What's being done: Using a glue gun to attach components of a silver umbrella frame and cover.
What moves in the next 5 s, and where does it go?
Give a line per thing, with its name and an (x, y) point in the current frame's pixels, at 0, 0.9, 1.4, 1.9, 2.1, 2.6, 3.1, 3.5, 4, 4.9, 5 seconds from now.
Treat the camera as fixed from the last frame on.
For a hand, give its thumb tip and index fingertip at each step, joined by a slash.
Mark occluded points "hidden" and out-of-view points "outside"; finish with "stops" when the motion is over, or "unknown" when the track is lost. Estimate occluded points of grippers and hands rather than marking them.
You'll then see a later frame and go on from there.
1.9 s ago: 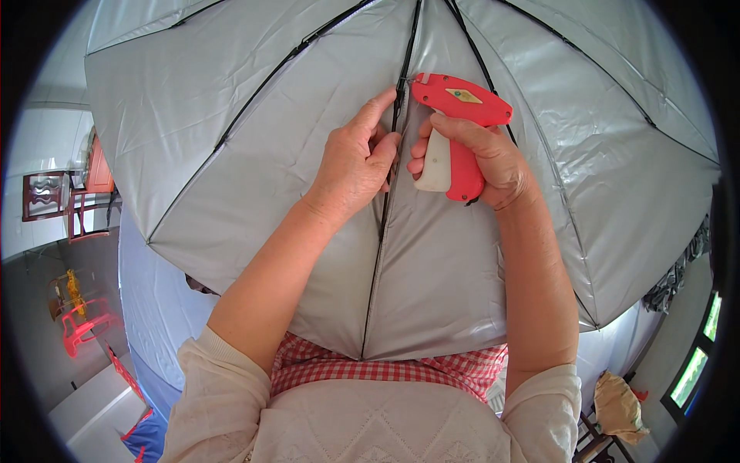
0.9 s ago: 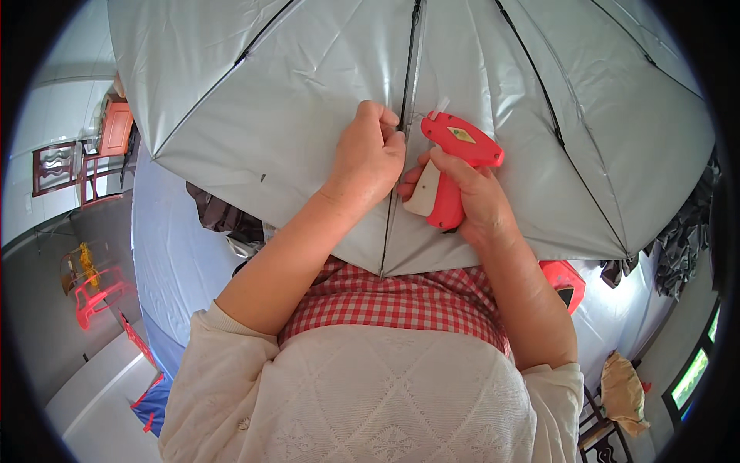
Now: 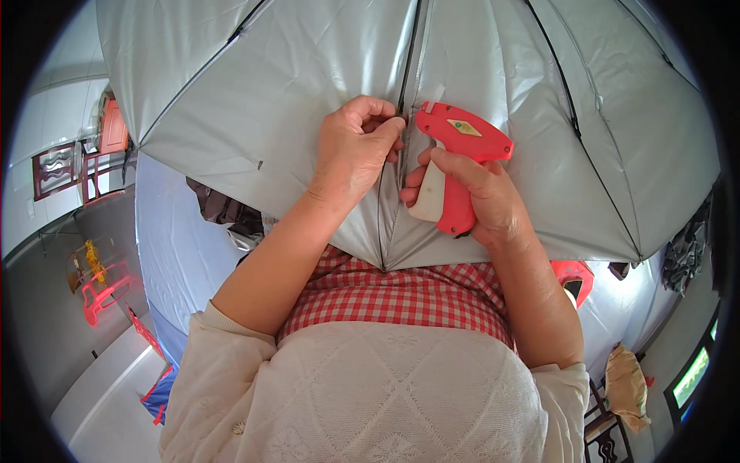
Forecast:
red and white tagging gun: (458, 155) (452, 151) (560, 118) (504, 106) (481, 99) (477, 30) (483, 19) (480, 15) (494, 32) (449, 171) (451, 168)
open silver umbrella: (405, 95) (406, 101) (403, 107) (432, 49) (428, 33) (424, 27) (420, 29) (421, 45) (425, 83) (406, 95) (406, 96)
left hand: (400, 120)/(397, 116) (401, 119)/(400, 119) (393, 92)/(387, 87) (370, 40)/(357, 15) (413, 36)/(402, 21) (416, 35)/outside (422, 32)/outside (421, 31)/(416, 5) (409, 113)/(402, 105) (399, 126)/(394, 119) (398, 125)/(394, 119)
right hand: (439, 148)/(425, 153) (431, 144)/(418, 155) (552, 100)/(523, 102) (481, 96)/(468, 104) (464, 83)/(449, 91) (453, 19)/(445, 26) (463, 13)/(449, 22) (452, 7)/(447, 18) (488, 10)/(464, 13) (434, 161)/(421, 165) (436, 156)/(422, 159)

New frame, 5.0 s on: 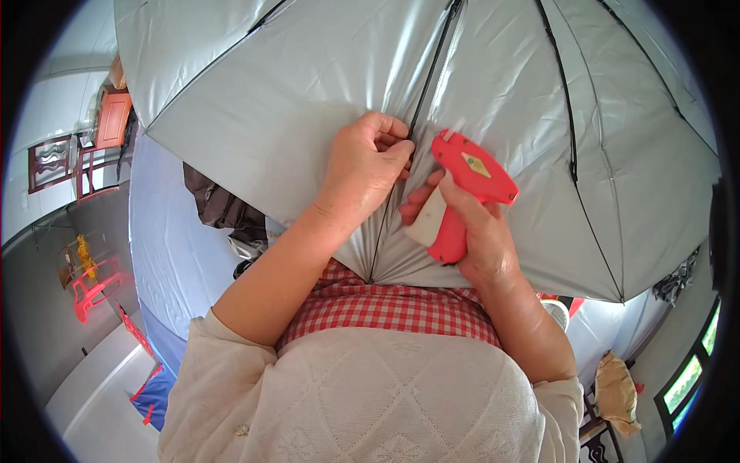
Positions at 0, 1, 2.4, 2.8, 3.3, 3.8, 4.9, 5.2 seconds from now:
red and white tagging gun: (461, 191) (453, 176) (502, 52) (512, 44) (505, 38) (461, 194) (464, 172) (548, 155)
open silver umbrella: (419, 113) (423, 118) (443, 48) (444, 49) (439, 68) (429, 96) (436, 102) (438, 98)
left hand: (410, 143)/(405, 136) (405, 142)/(406, 137) (440, 59)/(439, 23) (441, 58)/(442, 24) (441, 62)/(437, 33) (417, 130)/(408, 128) (412, 136)/(406, 131) (248, 72)/(238, 46)
right hand: (449, 179)/(433, 180) (432, 168)/(419, 177) (482, 40)/(469, 47) (495, 30)/(476, 41) (487, 26)/(475, 43) (445, 185)/(432, 190) (443, 165)/(434, 171) (523, 144)/(504, 146)

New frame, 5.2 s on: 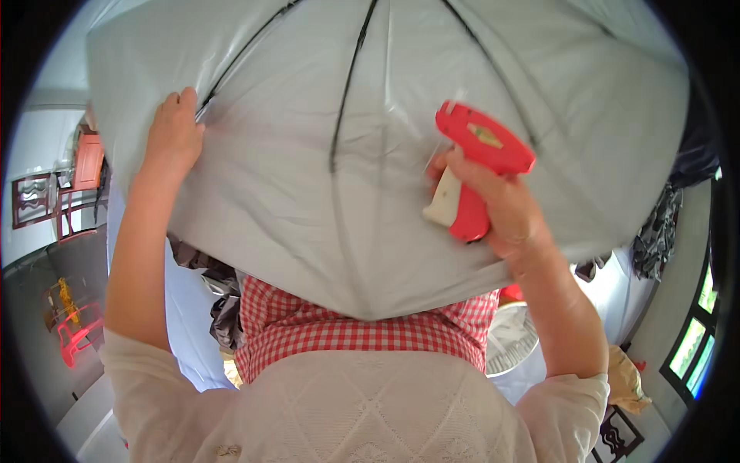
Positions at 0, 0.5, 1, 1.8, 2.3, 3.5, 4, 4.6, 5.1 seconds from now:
red and white tagging gun: (478, 164) (427, 124) (425, 82) (448, 83) (405, 201) (406, 195) (503, 168) (418, 84) (425, 81)
open silver umbrella: (382, 130) (388, 90) (379, 91) (377, 119) (368, 133) (370, 148) (379, 127) (377, 88) (375, 93)
left hand: (212, 121)/(202, 97) (370, 95)/(370, 59) (371, 103)/(371, 62) (367, 110)/(362, 94) (353, 164)/(343, 159) (357, 176)/(356, 172) (216, 123)/(209, 87) (359, 86)/(359, 57) (369, 85)/(372, 59)
right hand: (450, 159)/(436, 164) (408, 107)/(400, 112) (405, 76)/(397, 83) (422, 75)/(408, 95) (388, 193)/(378, 199) (383, 191)/(378, 203) (475, 161)/(464, 162) (399, 74)/(395, 78) (407, 71)/(394, 82)

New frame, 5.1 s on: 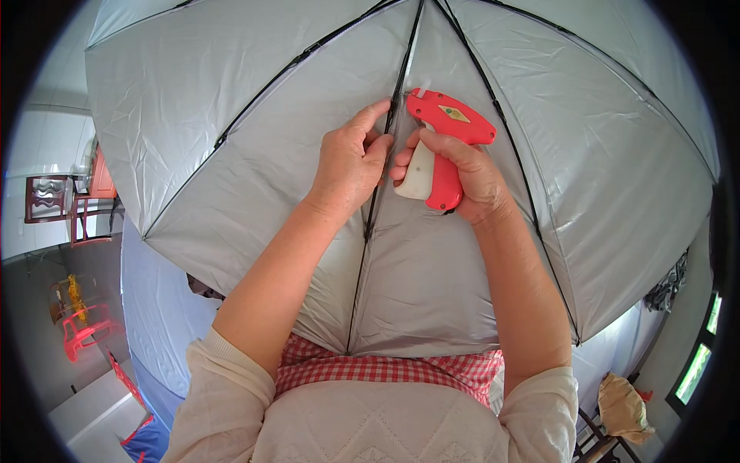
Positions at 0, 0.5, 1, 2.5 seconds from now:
red and white tagging gun: (445, 141) (466, 142) (413, 268) (474, 250)
open silver umbrella: (393, 148) (389, 172) (380, 193) (395, 179)
left hand: (387, 140)/(390, 109) (388, 152)/(380, 137) (365, 224)/(357, 219) (244, 163)/(231, 139)
right hand: (427, 131)/(413, 140) (442, 128)/(429, 146) (395, 263)/(386, 264) (435, 247)/(423, 250)

